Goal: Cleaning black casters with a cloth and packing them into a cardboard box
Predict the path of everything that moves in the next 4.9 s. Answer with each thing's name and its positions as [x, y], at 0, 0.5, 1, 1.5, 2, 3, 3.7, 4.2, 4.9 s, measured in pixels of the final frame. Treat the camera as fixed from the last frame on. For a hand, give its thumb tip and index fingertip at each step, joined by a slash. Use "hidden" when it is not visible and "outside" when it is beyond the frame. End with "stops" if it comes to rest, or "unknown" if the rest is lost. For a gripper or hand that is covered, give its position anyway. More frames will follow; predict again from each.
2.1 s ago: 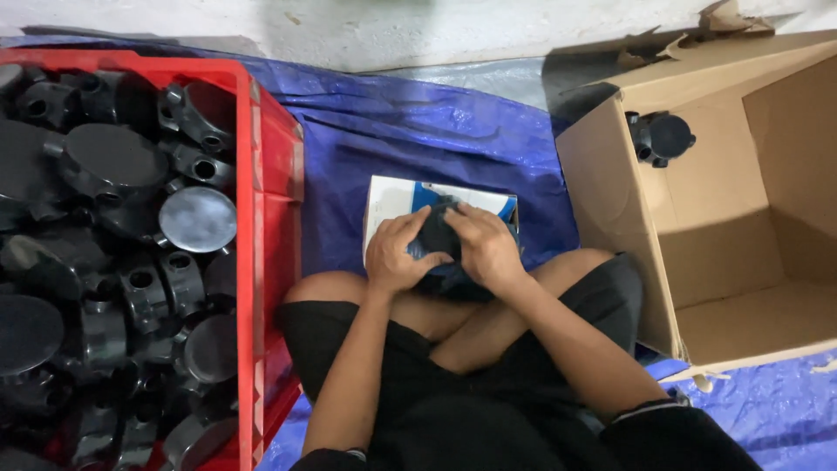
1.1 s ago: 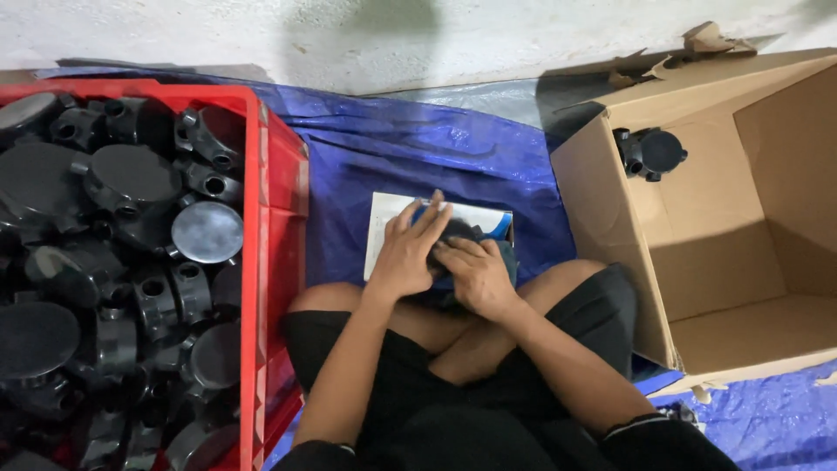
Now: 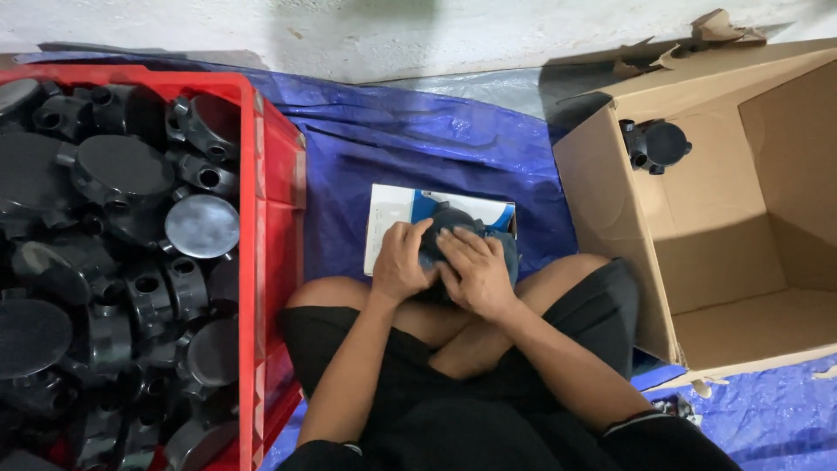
dark teal cloth: [502, 251] [502, 255] [501, 253] [499, 256] [503, 253] [504, 250] [467, 284] [461, 279] [457, 276]
left hand: [452, 263]/[430, 220] [450, 268]/[431, 228] [449, 269]/[435, 214] [460, 272]/[430, 222] [457, 277]/[427, 217] [443, 273]/[437, 210] [457, 262]/[442, 216] [443, 253]/[442, 216] [446, 246]/[448, 216]
right hand: [440, 260]/[436, 239] [449, 235]/[439, 226] [458, 250]/[441, 246] [459, 247]/[444, 243] [448, 264]/[432, 260] [446, 246]/[434, 242] [463, 232]/[455, 224] [470, 242]/[451, 226] [468, 239]/[459, 222]

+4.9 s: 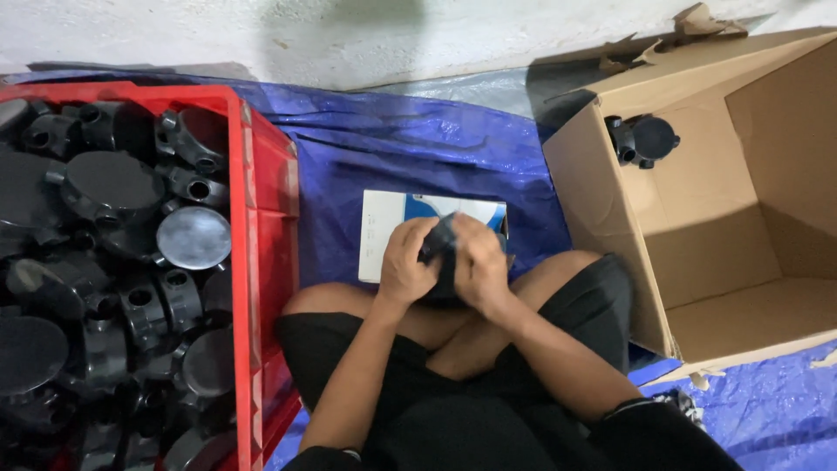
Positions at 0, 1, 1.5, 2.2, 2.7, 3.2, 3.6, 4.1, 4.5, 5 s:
black round plastic caster: [438, 241] [431, 234] [428, 239] [424, 240] [423, 242] [424, 241] [421, 242] [425, 242] [423, 243] [421, 250]
dark teal cloth: [449, 276] [489, 248] [492, 249] [484, 252] [489, 253] [448, 281] [488, 257] stops
left hand: [437, 246]/[438, 217] [438, 256]/[440, 240] [436, 270]/[409, 216] [423, 267]/[409, 213] [428, 271]/[409, 212] [433, 275]/[413, 215] [429, 272]/[412, 215] [420, 268]/[409, 220] [426, 267]/[409, 223] [434, 278]/[406, 220]
right hand: [458, 238]/[448, 222] [453, 251]/[444, 244] [441, 259]/[429, 255] [437, 278]/[420, 270] [442, 244]/[428, 231] [452, 235]/[435, 223] [431, 243]/[425, 224] [415, 260]/[408, 246] [411, 264]/[404, 253] [426, 239]/[421, 224]

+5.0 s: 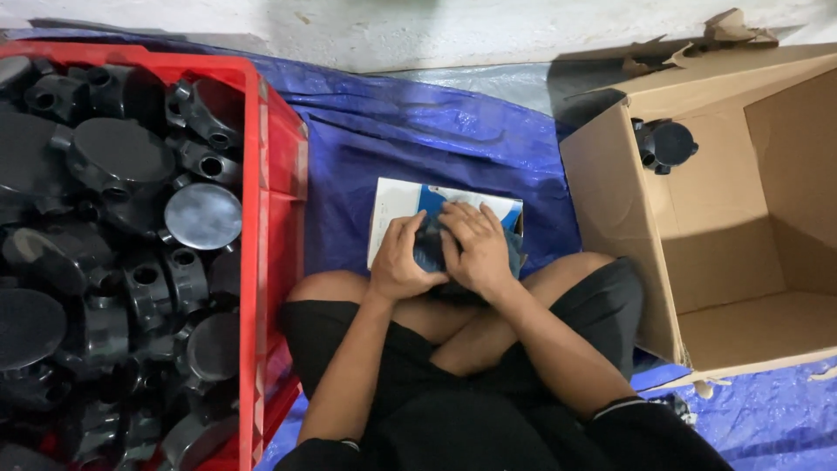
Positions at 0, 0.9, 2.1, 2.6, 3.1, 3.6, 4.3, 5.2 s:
black round plastic caster: [435, 243] [442, 237] [441, 237] [440, 237] [437, 227] stops
left hand: [447, 272]/[423, 211] [460, 273]/[435, 215] [452, 267]/[433, 214] [451, 267]/[436, 214] [455, 251]/[416, 213] [446, 256]/[427, 213] [437, 250]/[434, 210] [449, 253]/[433, 217]
right hand: [442, 233]/[439, 217] [463, 228]/[452, 210] [453, 242]/[440, 222] [459, 235]/[449, 214] [454, 251]/[445, 233] [445, 253]/[438, 254] [449, 245]/[443, 247] [450, 254]/[441, 253]

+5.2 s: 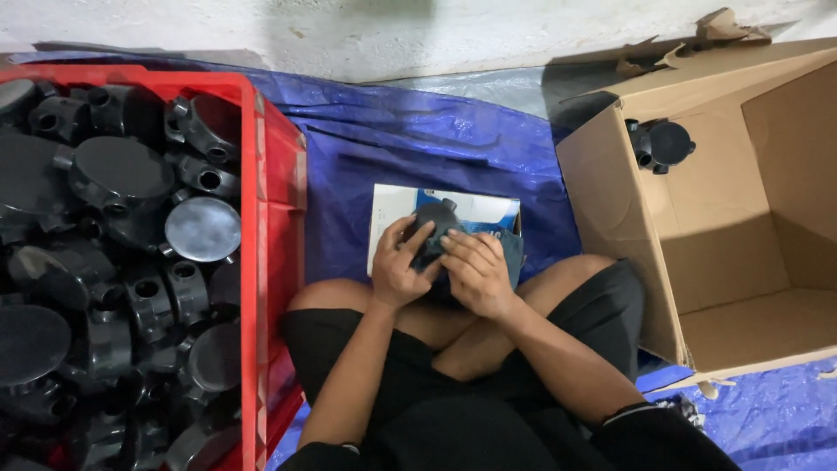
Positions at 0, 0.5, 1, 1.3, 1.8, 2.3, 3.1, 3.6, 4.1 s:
black round plastic caster: [433, 233] [436, 241] [442, 237] [447, 237] [444, 244] [449, 242] stops
dark teal cloth: [507, 253] [508, 252] [507, 250] [458, 278] [457, 277] [463, 282] [460, 280] [461, 278] [507, 253]
right hand: [446, 260]/[437, 259] [449, 264]/[437, 262] [459, 248]/[450, 247] [472, 239]/[457, 237] [463, 244]/[456, 243] [473, 233]/[465, 226] [462, 244]/[465, 235] [472, 238]/[462, 238] [455, 255]/[441, 252]

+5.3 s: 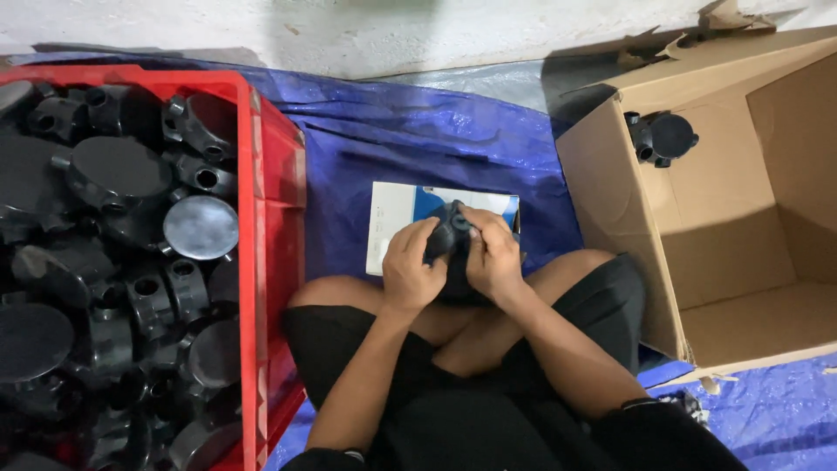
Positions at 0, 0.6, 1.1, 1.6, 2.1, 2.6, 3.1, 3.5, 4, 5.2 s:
black round plastic caster: [446, 232] [442, 235] [443, 237] [438, 238] [430, 244] [430, 250] [431, 238] [432, 246] [431, 246] [432, 233]
dark teal cloth: [460, 272] [499, 246] [501, 244] [500, 246] [452, 279] [458, 277] [458, 274] [456, 280] [453, 279] [500, 250]
left hand: [437, 254]/[436, 220] [447, 256]/[434, 224] [446, 260]/[438, 231] [432, 260]/[430, 218] [435, 269]/[425, 228] [438, 269]/[431, 231] [426, 251]/[414, 211] [443, 274]/[419, 214] [445, 259]/[415, 220] [433, 254]/[417, 226]
right hand: [476, 226]/[463, 211] [448, 253]/[432, 242] [455, 243]/[439, 230] [451, 248]/[436, 246] [458, 240]/[450, 239] [461, 234]/[448, 231] [459, 239]/[457, 225] [454, 243]/[446, 234] [451, 259]/[439, 234] [449, 250]/[437, 238]

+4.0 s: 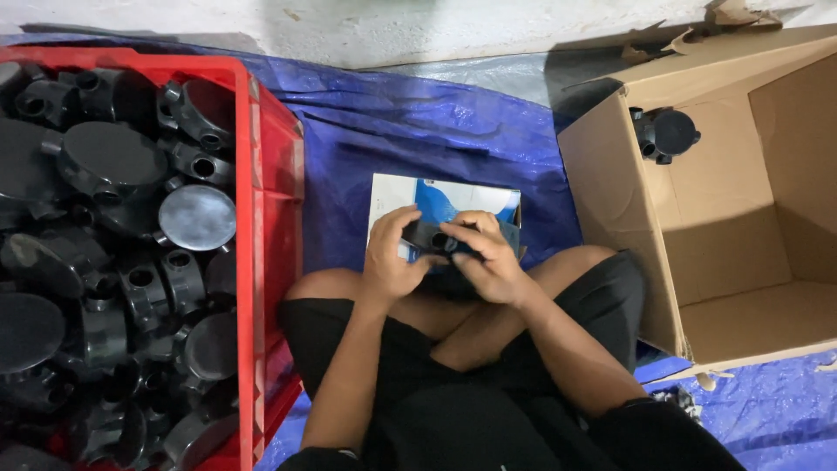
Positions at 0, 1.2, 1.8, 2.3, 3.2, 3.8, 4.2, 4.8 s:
dark teal cloth: [458, 272] [505, 243] [504, 242] [502, 242] [462, 270] [452, 273] [456, 270] [502, 244]
left hand: [449, 252]/[420, 212] [436, 246]/[421, 218] [435, 243]/[428, 212] [442, 247]/[425, 218] [442, 262]/[441, 227] [426, 254]/[436, 219] [428, 249]/[438, 221] [434, 248]/[427, 213]
right hand: [455, 252]/[444, 226] [454, 243]/[441, 230] [439, 254]/[426, 240] [459, 244]/[447, 235] [469, 236]/[465, 232] [462, 232]/[457, 214] [467, 224]/[460, 206] [446, 261]/[426, 255]

